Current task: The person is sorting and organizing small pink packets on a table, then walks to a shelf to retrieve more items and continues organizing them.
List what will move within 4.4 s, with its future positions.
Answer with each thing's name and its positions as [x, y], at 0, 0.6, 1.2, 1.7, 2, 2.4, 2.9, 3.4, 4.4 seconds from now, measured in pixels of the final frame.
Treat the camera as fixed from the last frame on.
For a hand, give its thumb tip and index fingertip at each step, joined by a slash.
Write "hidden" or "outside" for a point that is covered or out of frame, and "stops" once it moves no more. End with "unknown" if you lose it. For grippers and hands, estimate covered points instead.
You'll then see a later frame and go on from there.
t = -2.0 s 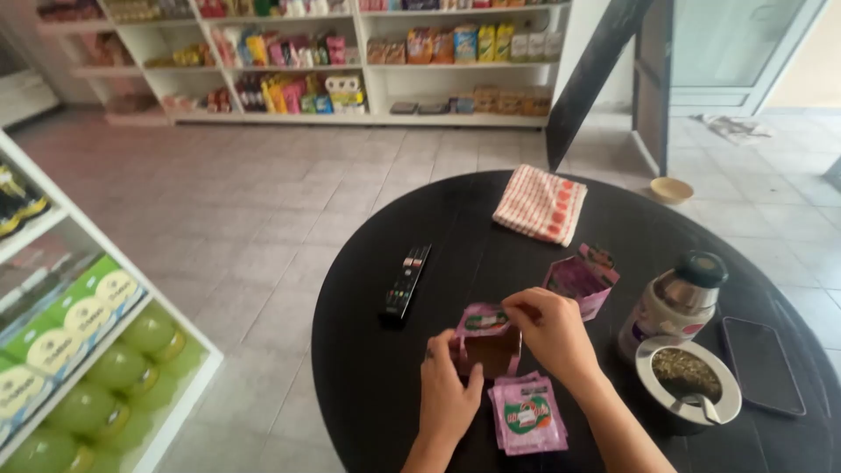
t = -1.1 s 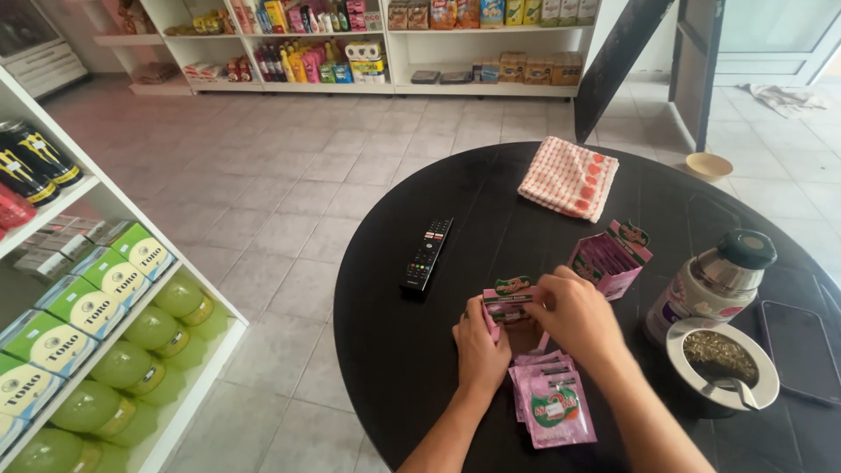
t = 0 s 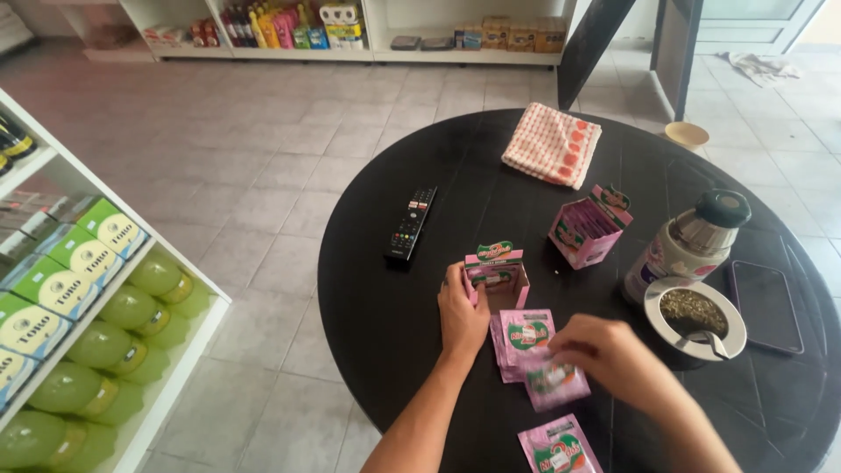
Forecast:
small pink packet: [555, 381] [492, 266] hidden hidden hidden hidden hidden hidden hidden
small pink packet: [528, 335] [528, 335] [528, 335] [525, 334] [502, 278] [493, 268] hidden hidden hidden
small pink packet: hidden hidden hidden hidden [499, 349] [499, 349] [499, 349] [494, 353] [484, 268]
left hand: [479, 287]/[472, 269] [480, 290]/[470, 269] [488, 286]/[469, 260] [487, 288]/[470, 262] [477, 288]/[468, 264] [491, 292]/[469, 262] [488, 294]/[470, 261] [474, 290]/[453, 260] [478, 288]/[455, 258]
right hand: [553, 357]/[551, 355] [513, 260]/[509, 259] [539, 342]/[532, 295] [540, 319]/[537, 316] [532, 265]/[525, 263] [514, 265]/[516, 262] [510, 313]/[507, 308] [509, 344]/[499, 321] [514, 253]/[503, 255]

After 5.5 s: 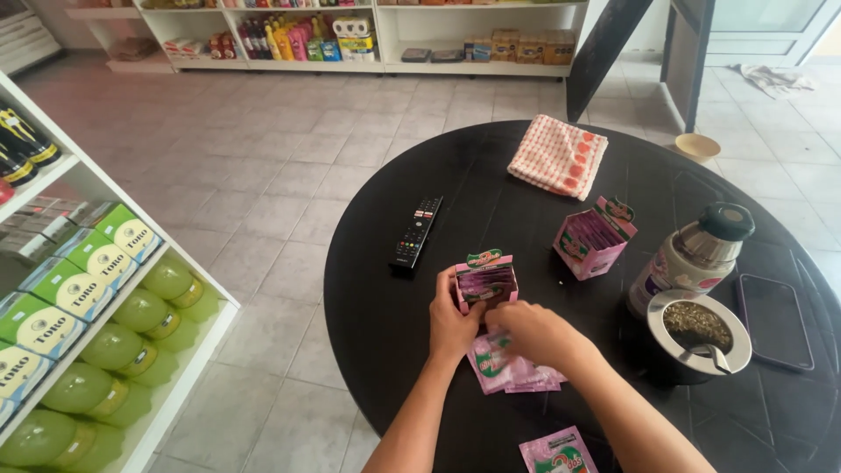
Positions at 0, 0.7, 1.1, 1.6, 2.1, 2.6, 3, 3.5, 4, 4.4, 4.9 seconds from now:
small pink packet: [495, 361] [487, 279] [484, 296] hidden hidden hidden hidden hidden hidden hidden hidden
small pink packet: [535, 356] [535, 356] [535, 356] [531, 358] [531, 353] [494, 282] [492, 286] hidden hidden hidden hidden
small pink packet: hidden hidden hidden hidden [528, 368] [528, 368] [528, 368] [528, 368] [526, 363] [493, 293] [493, 285]
right hand: [510, 355]/[491, 334] [517, 267]/[515, 265] [500, 288]/[501, 285] [549, 363]/[540, 328] [543, 331]/[537, 331] [526, 270]/[524, 271] [521, 278]/[517, 277] [517, 285]/[525, 276] [536, 390]/[521, 338] [521, 275]/[515, 277] [519, 273]/[516, 275]

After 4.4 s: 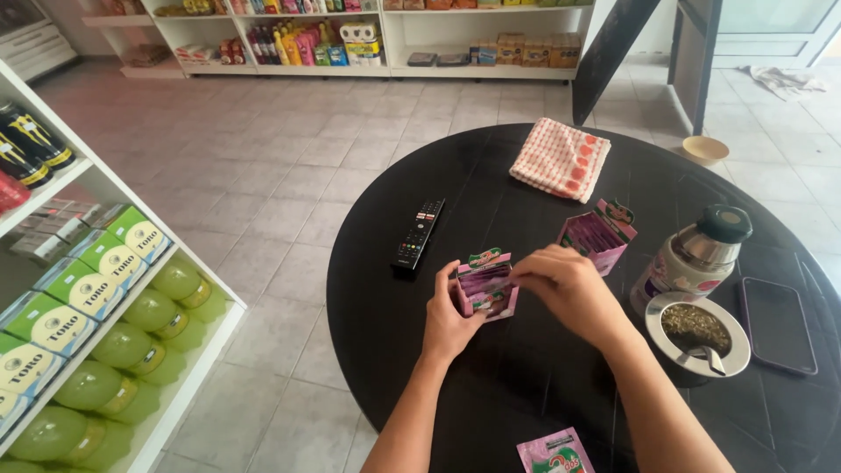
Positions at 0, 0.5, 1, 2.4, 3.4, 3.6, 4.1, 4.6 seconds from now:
small pink packet: [555, 456] [555, 456] [555, 456] [553, 460] [474, 282] [474, 286] [477, 296] [478, 299]
right hand: [517, 277]/[511, 278] [516, 275]/[513, 277] [506, 284]/[510, 288] outside/[544, 416] [502, 285]/[496, 275] [502, 289]/[496, 284] [488, 302]/[496, 293] [491, 305]/[500, 302]

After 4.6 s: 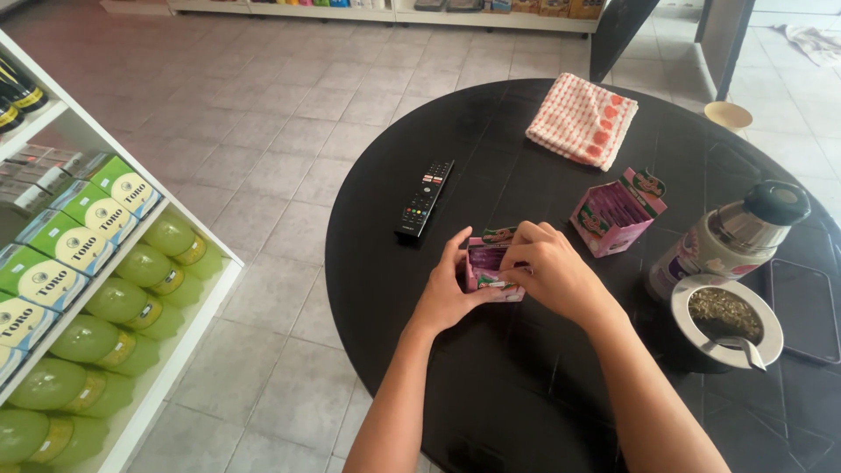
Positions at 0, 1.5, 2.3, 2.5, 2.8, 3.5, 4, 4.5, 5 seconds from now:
pink cardboard display box: [495, 268] [493, 264] [496, 260] [481, 226] [481, 200] stops
pink cardboard display box: [616, 214] [616, 214] [616, 214] [615, 208] [603, 213] [512, 298] [510, 303] [512, 305] [501, 282]
small pink packet: hidden hidden hidden hidden hidden hidden hidden [516, 317] [568, 288]
left hand: [499, 297]/[468, 232] [503, 304]/[477, 230] [503, 300]/[476, 225] [491, 265]/[462, 205] [484, 235]/[461, 187] [524, 337]/[490, 243] [519, 348]/[493, 251] [514, 348]/[495, 253] [475, 289]/[437, 247]
right hand: [502, 280]/[512, 278] [499, 287]/[507, 284] [553, 221]/[567, 212] [587, 227]/[690, 196] [600, 235]/[667, 197] [518, 328]/[538, 267] [521, 329]/[531, 318] [542, 306]/[539, 312] [574, 282]/[558, 273]

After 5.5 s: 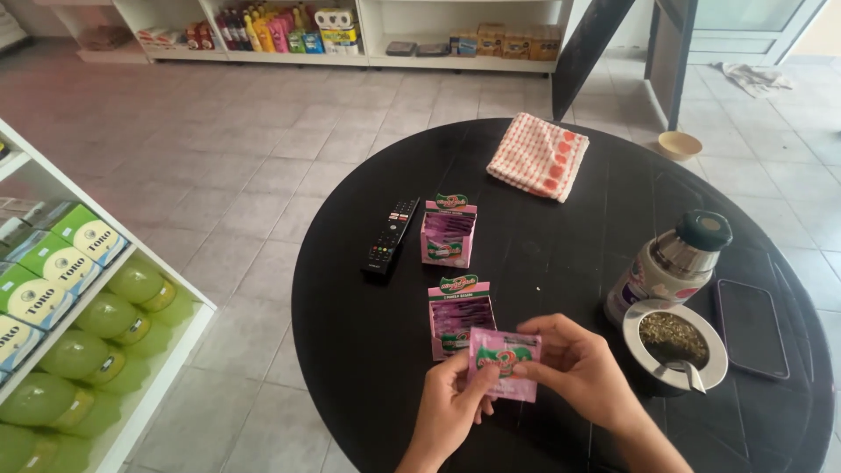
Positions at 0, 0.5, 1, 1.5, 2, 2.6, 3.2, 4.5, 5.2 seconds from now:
small pink packet: [503, 364] [502, 397] [506, 411] [506, 411] hidden hidden hidden hidden hidden
small pink packet: hidden hidden [507, 356] [488, 383] [490, 395] [503, 395] [501, 391] hidden hidden
small pink packet: hidden hidden hidden hidden hidden hidden hidden [507, 360] [485, 368]
left hand: [497, 367]/[502, 372] [451, 325]/[457, 333] [476, 345]/[476, 356] [480, 381]/[475, 387] [482, 381]/[471, 369] unknown
right hand: [515, 371]/[518, 337] [511, 403]/[521, 370] [513, 375]/[520, 354] [494, 392]/[497, 385] [489, 390]/[484, 376] [505, 369]/[504, 372] [486, 355]/[499, 300] [517, 340]/[521, 351] [489, 374]/[487, 358]

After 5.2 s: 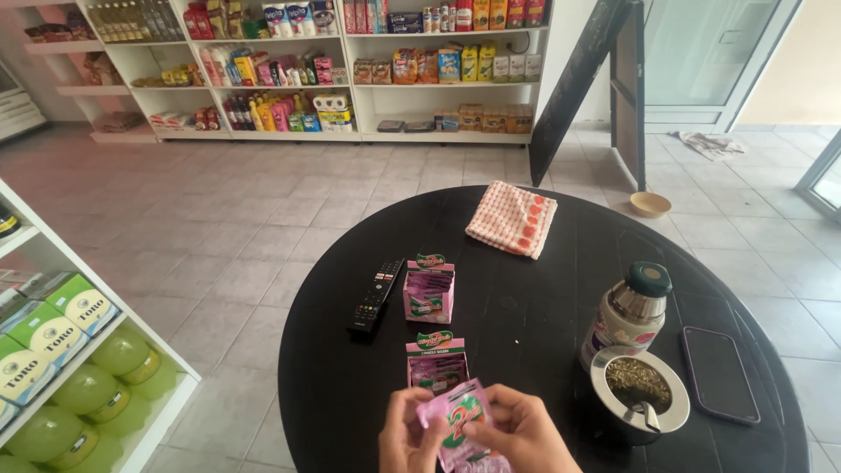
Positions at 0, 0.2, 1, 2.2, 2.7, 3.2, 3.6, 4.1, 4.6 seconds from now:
small pink packet: [459, 420] [471, 418] [479, 445] [486, 458] stops
small pink packet: hidden hidden hidden hidden [455, 372] [464, 409] [463, 412] [466, 416] [472, 422]
left hand: [444, 415]/[442, 399] [468, 430]/[474, 432] [474, 448]/outside [423, 371]/[435, 375] [433, 379]/[440, 373] [456, 417]/[455, 416] [465, 421]/[465, 414] [457, 417]/[458, 413] [466, 426]/[443, 397]
right hand: [464, 428]/[463, 412] [474, 414]/[472, 405] [480, 417]/[482, 415] [469, 411]/[462, 373] [466, 413]/[486, 353] [482, 403]/[488, 408] [480, 408]/[491, 418] [469, 432]/[463, 413] [485, 399]/[481, 417]

